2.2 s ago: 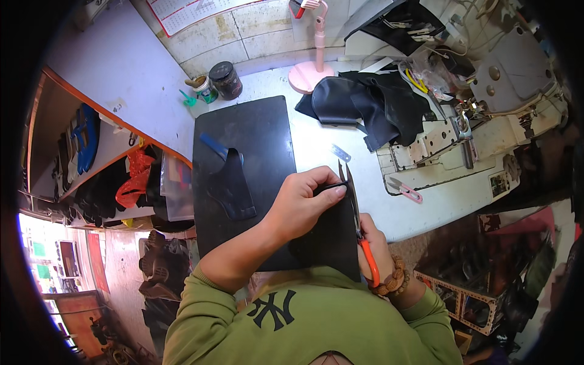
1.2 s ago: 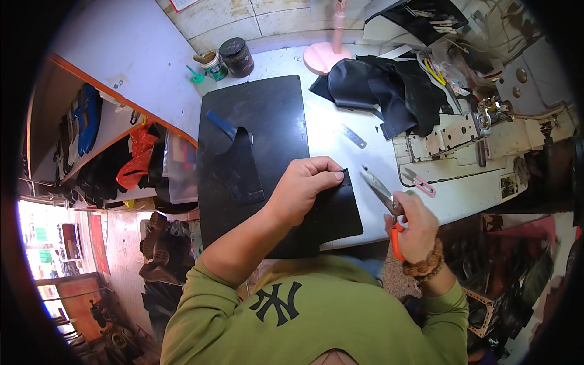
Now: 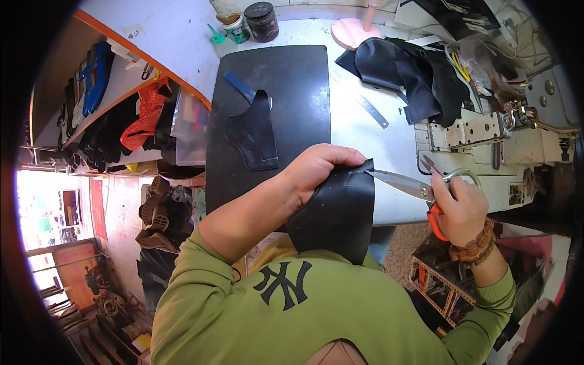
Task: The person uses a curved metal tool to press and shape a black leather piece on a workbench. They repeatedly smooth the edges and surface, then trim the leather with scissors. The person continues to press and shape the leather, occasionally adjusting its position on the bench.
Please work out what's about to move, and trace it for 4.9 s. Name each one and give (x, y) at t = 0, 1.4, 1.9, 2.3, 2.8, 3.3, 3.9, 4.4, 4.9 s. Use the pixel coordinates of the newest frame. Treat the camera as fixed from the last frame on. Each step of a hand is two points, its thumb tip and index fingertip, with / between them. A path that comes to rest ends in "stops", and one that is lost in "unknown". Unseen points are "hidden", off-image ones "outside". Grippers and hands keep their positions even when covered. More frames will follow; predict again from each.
large scissors with orange and green handles: (425, 193) (383, 143) stops
cobbler's hammer: (497, 152) (497, 152) (497, 152) (497, 152) (497, 152) (497, 152) (497, 152) (499, 161) (500, 170)
small black leather piece: (336, 214) (330, 222) (325, 222) (326, 222) (325, 225) (301, 201) (303, 194) (311, 189) (308, 189)
left hand: (355, 156)/(364, 161) (311, 195)/(314, 201) (306, 198)/(311, 203) (308, 197)/(311, 204) (308, 201)/(310, 206) (295, 160)/(294, 162) (290, 173)/(295, 158) (301, 169)/(302, 153) (293, 171)/(302, 155)
right hand: (435, 192)/(435, 175) (324, 201)/(326, 201) (317, 201)/(322, 200) (319, 201)/(324, 200) (319, 204)/(324, 202) (306, 165)/(308, 163) (487, 166)/(489, 163) (499, 156)/(500, 155) (496, 175)/(498, 167)

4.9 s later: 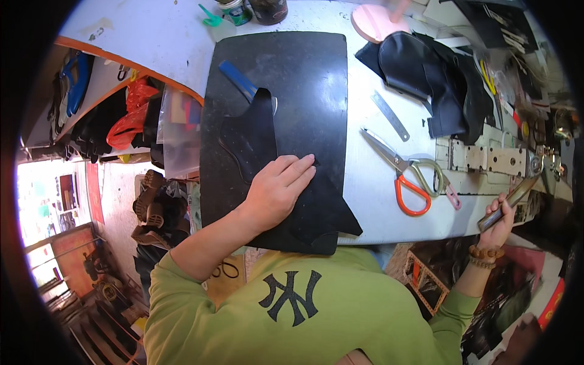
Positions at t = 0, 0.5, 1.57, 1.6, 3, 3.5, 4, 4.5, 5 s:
cobbler's hammer: (513, 198) (470, 222) (347, 155) (347, 154) (345, 160) (382, 199) (501, 185) (495, 190) (495, 190)
small black leather piece: (315, 208) (316, 206) (316, 206) (317, 206) (311, 209) (312, 212) (264, 148) (304, 103) (304, 56)
small black leather piece: (250, 133) (250, 133) (250, 133) (250, 133) (250, 133) (250, 133) (257, 113) (276, 113) (292, 82)
left hand: (299, 185)/(311, 168) (298, 187)/(313, 168) (301, 190)/(311, 172) (301, 190)/(312, 172) (295, 196)/(298, 180) (292, 191)/(288, 174) (235, 142)/(221, 131) (265, 79)/(253, 64) (328, 166)/(320, 124)
right hand: (507, 201)/(509, 191) (446, 236)/(458, 213) (349, 184)/(347, 158) (349, 183)/(347, 157) (335, 189)/(340, 172) (375, 220)/(381, 206) (485, 194)/(500, 188) (470, 174)/(483, 170) (433, 109)/(453, 96)

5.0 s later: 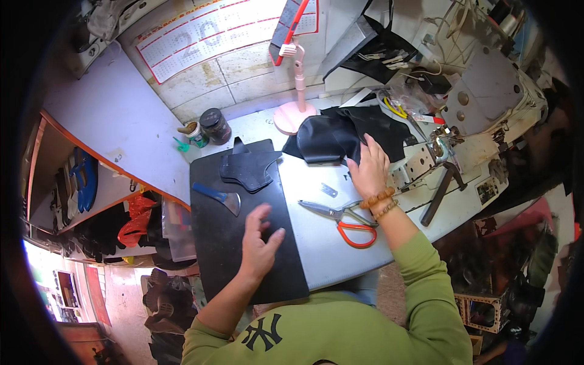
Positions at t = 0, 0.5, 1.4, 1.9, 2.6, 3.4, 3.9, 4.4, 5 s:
large scissors with orange and green handles: (339, 215) (339, 215) (354, 242) (332, 264) (339, 261) (318, 231) (320, 227) (325, 230) (330, 252)
large black leather upper with strap: (372, 135) (262, 219) (261, 214) (262, 217) (269, 229) (292, 240) (290, 243) (288, 247) (296, 267)
left hand: (281, 232)/(266, 206) (251, 235)/(251, 225) (298, 260)/(298, 250) (289, 245)/(287, 245) (224, 227)/(217, 222) (262, 214)/(273, 208) (264, 219)/(279, 213) (264, 222)/(281, 216) (277, 234)/(287, 248)
right hand: (346, 163)/(358, 145) (327, 258)/(322, 248) (354, 264)/(355, 237) (332, 283)/(333, 274) (339, 278)/(341, 264) (334, 238)/(326, 214) (340, 230)/(330, 209) (345, 233)/(334, 213) (345, 266)/(330, 247)

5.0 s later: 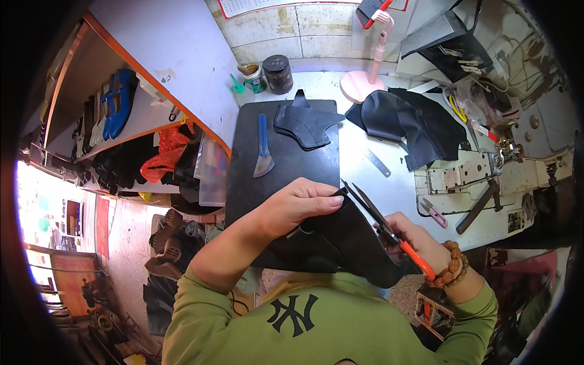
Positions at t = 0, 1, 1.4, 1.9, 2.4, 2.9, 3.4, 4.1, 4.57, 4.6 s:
large scissors with orange and green handles: (387, 231) (387, 228) (418, 226) (420, 229) (424, 228) (371, 240) (360, 242) (356, 246) stops
large black leather upper with strap: (342, 239) (338, 247) (245, 171) stops
large black leather upper with strap: (427, 128) (427, 128) (427, 128) (420, 134) (384, 134) (304, 170) (298, 173) stops
left hand: (341, 198)/(345, 216) (337, 207)/(329, 222) (327, 89)/(326, 72) (403, 125)/(396, 109) (372, 177)/(389, 176) (326, 188)/(337, 177) (312, 192)/(328, 183) (315, 191)/(318, 183) stops
right hand: (388, 251)/(379, 227) (382, 246)/(385, 227) (406, 241)/(407, 230) (408, 240)/(408, 229) (413, 240)/(412, 227) (359, 262)/(359, 235) (348, 265)/(352, 240) (346, 269)/(345, 247) stops

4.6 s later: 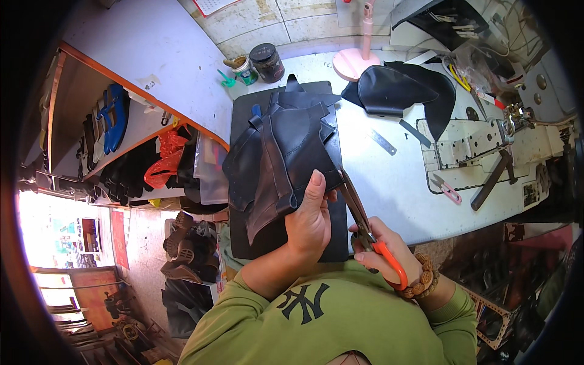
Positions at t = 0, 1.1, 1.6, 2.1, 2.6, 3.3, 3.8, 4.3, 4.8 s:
large scissors with orange and green handles: (364, 232) (367, 234) (366, 234) (368, 236) (363, 233) (405, 157) (424, 169) (407, 210) (408, 180)
large black leather upper with strap: (287, 162) (287, 163) (287, 164) (288, 164) (288, 161) (311, 190) (334, 185) (324, 190) (344, 216)
left hand: (309, 177)/(318, 170) (309, 176)/(321, 164) (305, 179)/(317, 168) (311, 181)/(317, 168) (307, 179)/(318, 165) (365, 236)/(359, 217) (304, 230)/(310, 183) (284, 204)/(291, 183) (309, 229)/(321, 203)
right hand: (355, 258)/(352, 233) (355, 257)/(355, 233) (354, 258)/(356, 235) (356, 256)/(358, 237) (353, 256)/(355, 236) (382, 177)/(382, 150) (401, 198)/(404, 166) (386, 236)/(389, 207) (389, 217)/(382, 182)

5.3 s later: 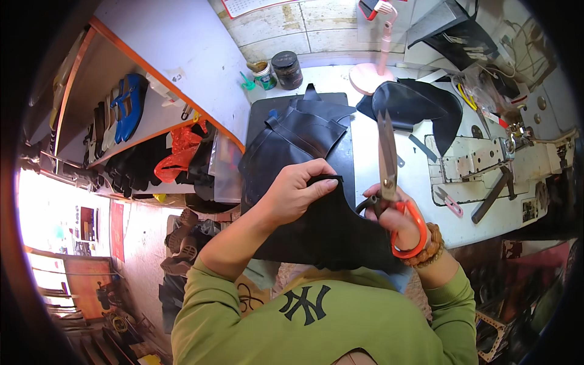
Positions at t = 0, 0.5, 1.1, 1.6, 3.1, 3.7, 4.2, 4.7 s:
large scissors with orange and green handles: (389, 190) (360, 188) (355, 180) (354, 181) (392, 194) (379, 206) (388, 232) (390, 234)
large black leather upper with strap: (328, 228) (340, 228) (349, 236) (347, 238) (332, 215) (321, 217) stops
left hand: (336, 184)/(336, 182) (333, 176)/(335, 176) (339, 177)/(338, 181) (338, 177)/(337, 183) (325, 169)/(320, 151) (324, 190)/(329, 176) (331, 199)/(324, 182) (331, 201)/(330, 179)
right hand: (383, 214)/(367, 193) (349, 216)/(336, 212) (342, 249)/(344, 217) (343, 250)/(345, 221) (367, 226)/(368, 192) (376, 228)/(363, 209) (397, 260)/(376, 233) (390, 261)/(386, 241)

